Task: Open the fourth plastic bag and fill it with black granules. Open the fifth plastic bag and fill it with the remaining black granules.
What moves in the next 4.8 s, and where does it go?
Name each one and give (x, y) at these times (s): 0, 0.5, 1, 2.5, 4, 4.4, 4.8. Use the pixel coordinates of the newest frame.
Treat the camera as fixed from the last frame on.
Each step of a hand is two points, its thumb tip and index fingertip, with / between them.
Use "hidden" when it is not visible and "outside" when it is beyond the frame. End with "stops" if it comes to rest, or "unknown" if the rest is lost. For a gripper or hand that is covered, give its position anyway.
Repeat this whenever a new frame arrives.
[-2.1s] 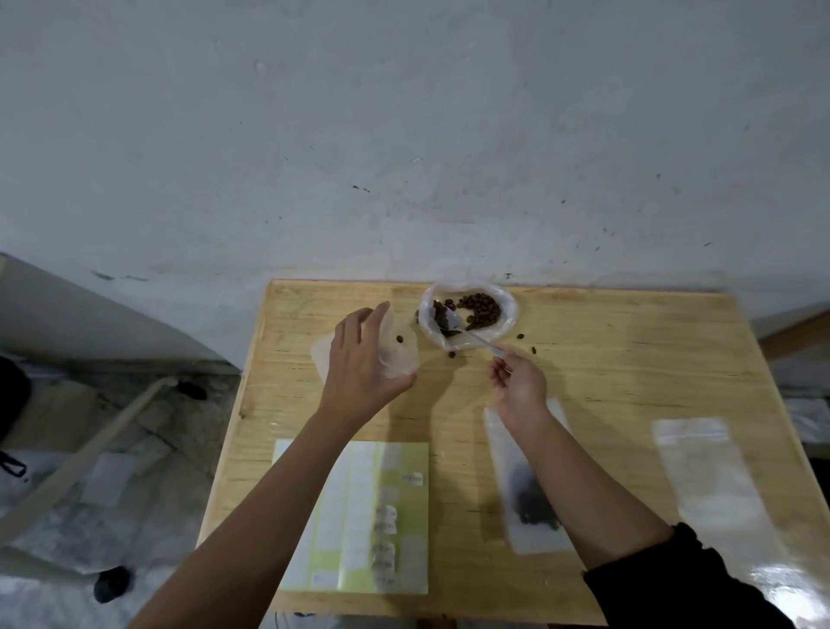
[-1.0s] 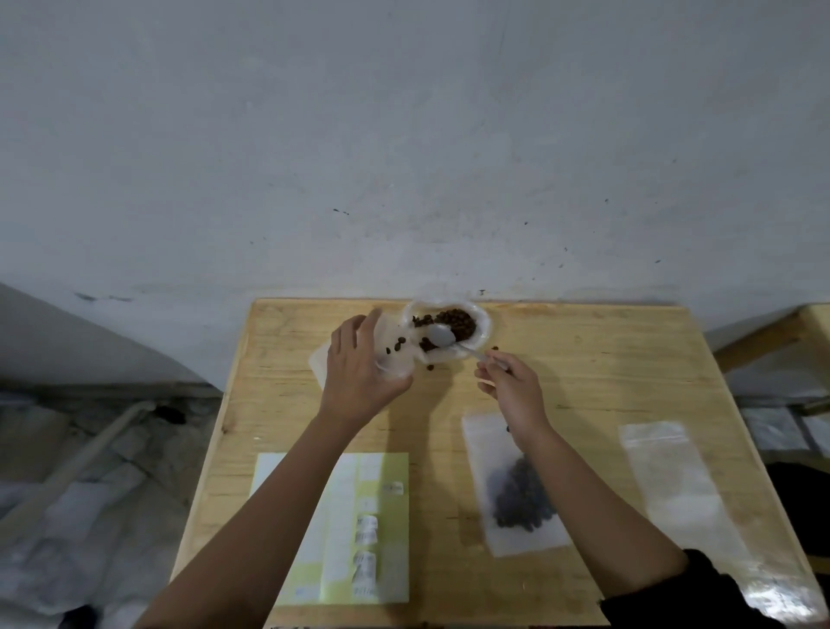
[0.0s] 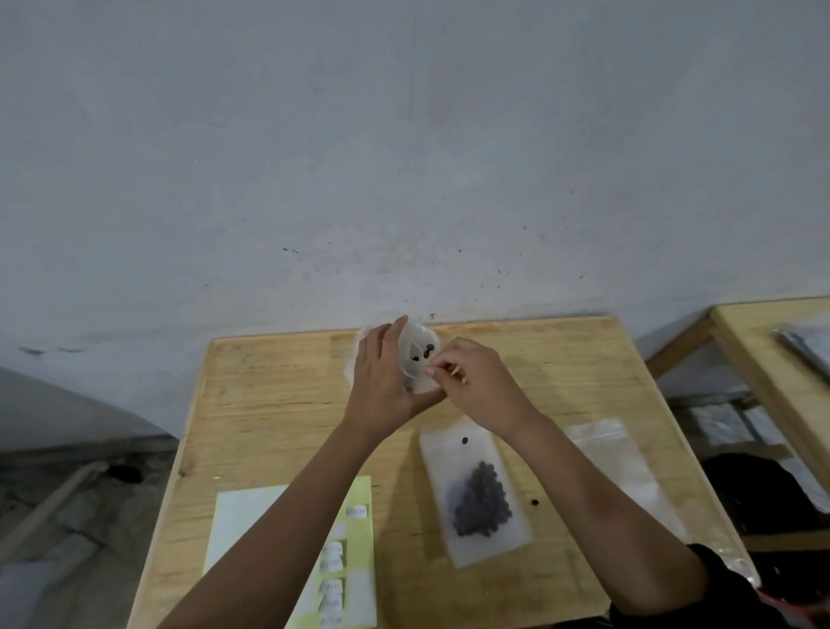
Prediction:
frosted plastic zip bag: (410, 355) (465, 374) (500, 379) (479, 489) stops
frosted plastic zip bag: (625, 477) (625, 477) (625, 477) (625, 477) (652, 477) (601, 423) (463, 368)
left hand: (453, 386)/(404, 318) (423, 319)/(419, 302) (465, 321)/(460, 302) (453, 463)/(433, 433) (623, 480)/(602, 410) (539, 388)/(540, 368) (441, 336)/(437, 320)
right hand: (429, 366)/(423, 371) (499, 314)/(504, 291) (526, 325)/(530, 308) (472, 453)/(483, 427) (650, 460)/(640, 436) (597, 388)/(589, 373) (451, 330)/(448, 321)

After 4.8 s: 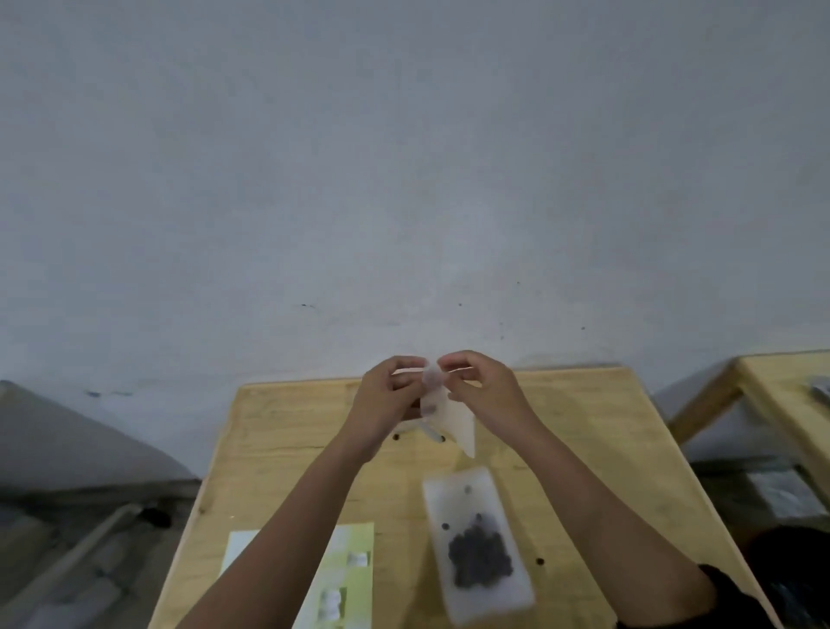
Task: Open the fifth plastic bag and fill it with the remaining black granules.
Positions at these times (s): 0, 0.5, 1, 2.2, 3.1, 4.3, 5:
metal spoon: (421, 420) (421, 420) (421, 420) (421, 420) (421, 420) (415, 390) (426, 377)
frosted plastic zip bag: (444, 410) (380, 389) (381, 383) (360, 367) (361, 366) (345, 403) (352, 400)
left hand: (430, 381)/(429, 367) (411, 371)/(408, 353) (399, 363)/(394, 339) (427, 427)/(383, 310) (416, 389)/(386, 332) (387, 428)/(368, 382) (400, 432)/(375, 377)
right hand: (441, 375)/(438, 368) (401, 351)/(406, 350) (406, 351)/(400, 348) (409, 346)/(402, 345) (378, 389)/(383, 360) (435, 385)/(436, 395) (440, 390)/(434, 382)

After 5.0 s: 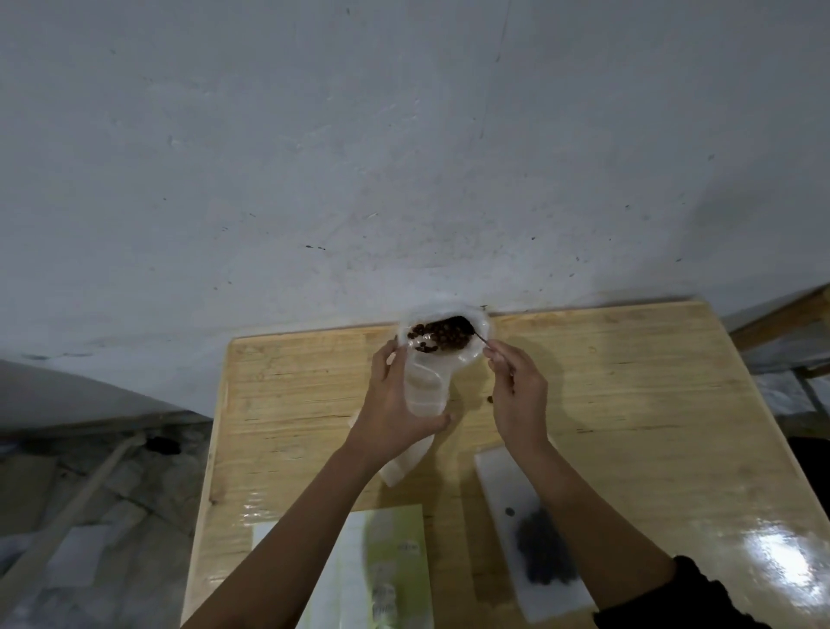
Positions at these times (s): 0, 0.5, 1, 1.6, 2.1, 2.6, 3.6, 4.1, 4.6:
metal spoon: (480, 337) (463, 361) (501, 359) (485, 353) (477, 366) (507, 364) (492, 357) (475, 373) (493, 380)
frosted plastic zip bag: (412, 412) (414, 414) (418, 415) (416, 420) (416, 422) (430, 414) (430, 424) (427, 431) (427, 432)
left hand: (456, 415)/(412, 338) (455, 427)/(422, 344) (468, 428)/(417, 345) (458, 438)/(420, 349) (462, 443)/(423, 353) (469, 423)/(427, 348) (470, 435)/(429, 353) (472, 445)/(432, 362) (473, 429)/(419, 360)
right hand: (500, 354)/(489, 340) (494, 364)/(481, 361) (549, 350)/(532, 354) (507, 366)/(496, 353) (513, 375)/(503, 372) (560, 358)/(545, 358) (521, 374)/(511, 364) (514, 385)/(501, 381) (547, 368)/(530, 372)

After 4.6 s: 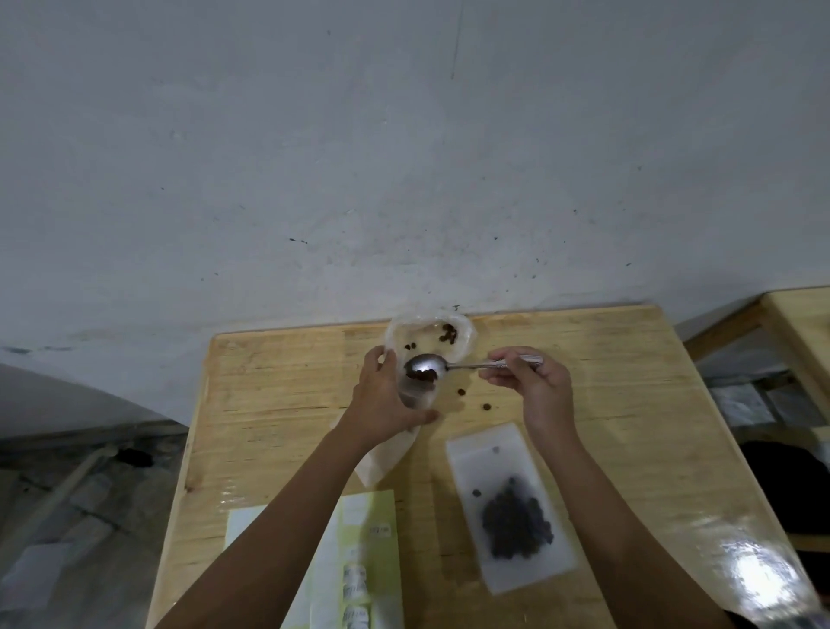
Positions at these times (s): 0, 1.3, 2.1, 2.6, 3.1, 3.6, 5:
metal spoon: (460, 366) (454, 333) (456, 363) (457, 349) (442, 366) (447, 328) (449, 373)
left hand: (442, 413)/(394, 352) (446, 393)/(403, 348) (451, 418)/(413, 357) (431, 414)/(393, 366) (425, 414)/(382, 361) (423, 425)/(383, 371) (425, 419)/(391, 357)
right hand: (507, 352)/(492, 355) (469, 353)/(459, 338) (481, 377)/(472, 369) (494, 359)/(481, 355) (489, 346)/(471, 351) (468, 351)/(453, 333) (490, 376)/(474, 373)

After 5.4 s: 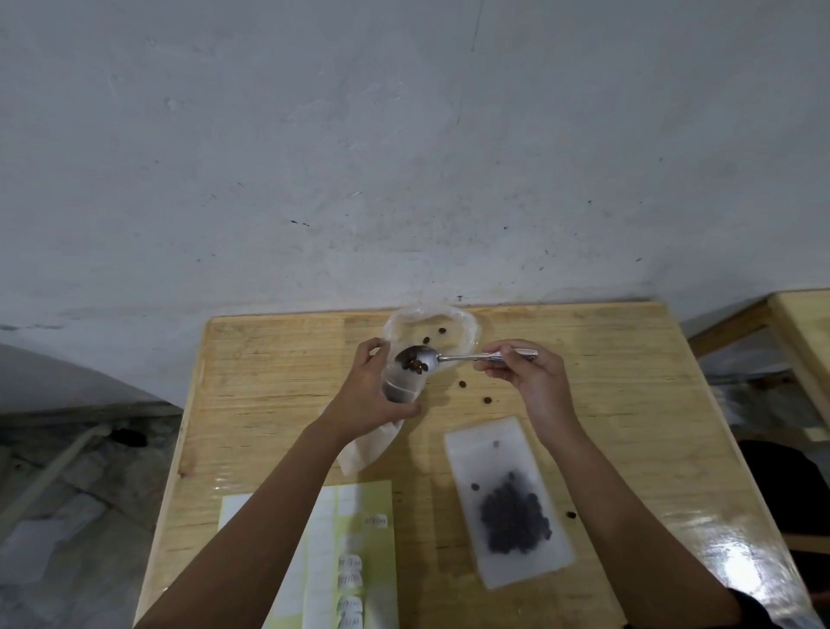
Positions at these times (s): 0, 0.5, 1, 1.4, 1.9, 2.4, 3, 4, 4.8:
metal spoon: (454, 358) (466, 331) (446, 359) (447, 355) (455, 346) (543, 345) (523, 339) (526, 358) (526, 358)
frosted plastic zip bag: (389, 410) (387, 409) (388, 394) (387, 393) (390, 397) (389, 397) (380, 393) (455, 360) (506, 327)
left hand: (424, 404)/(389, 339) (428, 402)/(389, 339) (423, 399)/(394, 331) (423, 392)/(390, 328) (424, 388)/(389, 327) (424, 393)/(385, 330) (417, 391)/(375, 328) (484, 341)/(415, 270) (491, 224)/(484, 194)
right hand: (502, 346)/(486, 347) (483, 355)/(474, 337) (479, 368)/(469, 363) (487, 364)/(475, 360) (501, 342)/(485, 338) (575, 369)/(569, 358) (535, 372)/(530, 359) (489, 303)/(484, 310) (557, 236)/(575, 203)

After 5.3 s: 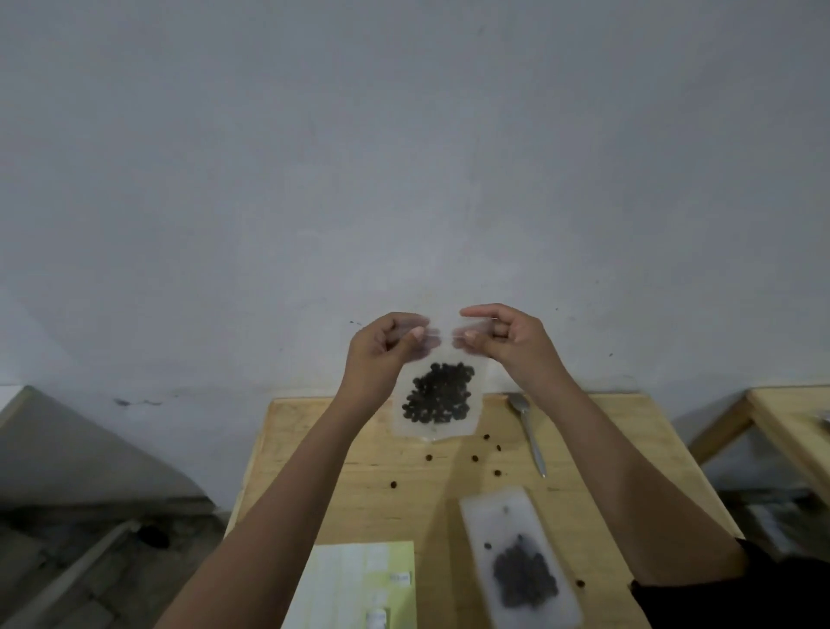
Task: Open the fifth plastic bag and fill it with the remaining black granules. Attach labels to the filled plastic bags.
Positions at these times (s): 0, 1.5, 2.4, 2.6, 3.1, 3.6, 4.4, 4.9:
frosted plastic zip bag: (440, 383) (319, 527) (369, 479) (364, 474) (344, 450) (312, 439) (304, 444) (304, 444)
small white sticker label: hidden (375, 605) (362, 435) (358, 434) (338, 413) (314, 401) (312, 414) (312, 414)
left hand: (420, 331)/(425, 324) (302, 506)/(298, 477) (361, 457)/(354, 422) (358, 453)/(351, 419) (326, 411)/(325, 400) (291, 401)/(285, 390) (347, 423)/(337, 404) (500, 544)/(473, 513)
right hand: (463, 336)/(461, 315) (387, 594)/(383, 602) (363, 433)/(371, 432) (356, 433)/(366, 431) (338, 405)/(365, 391) (323, 412)/(336, 407) (383, 422)/(391, 402) (538, 538)/(546, 512)

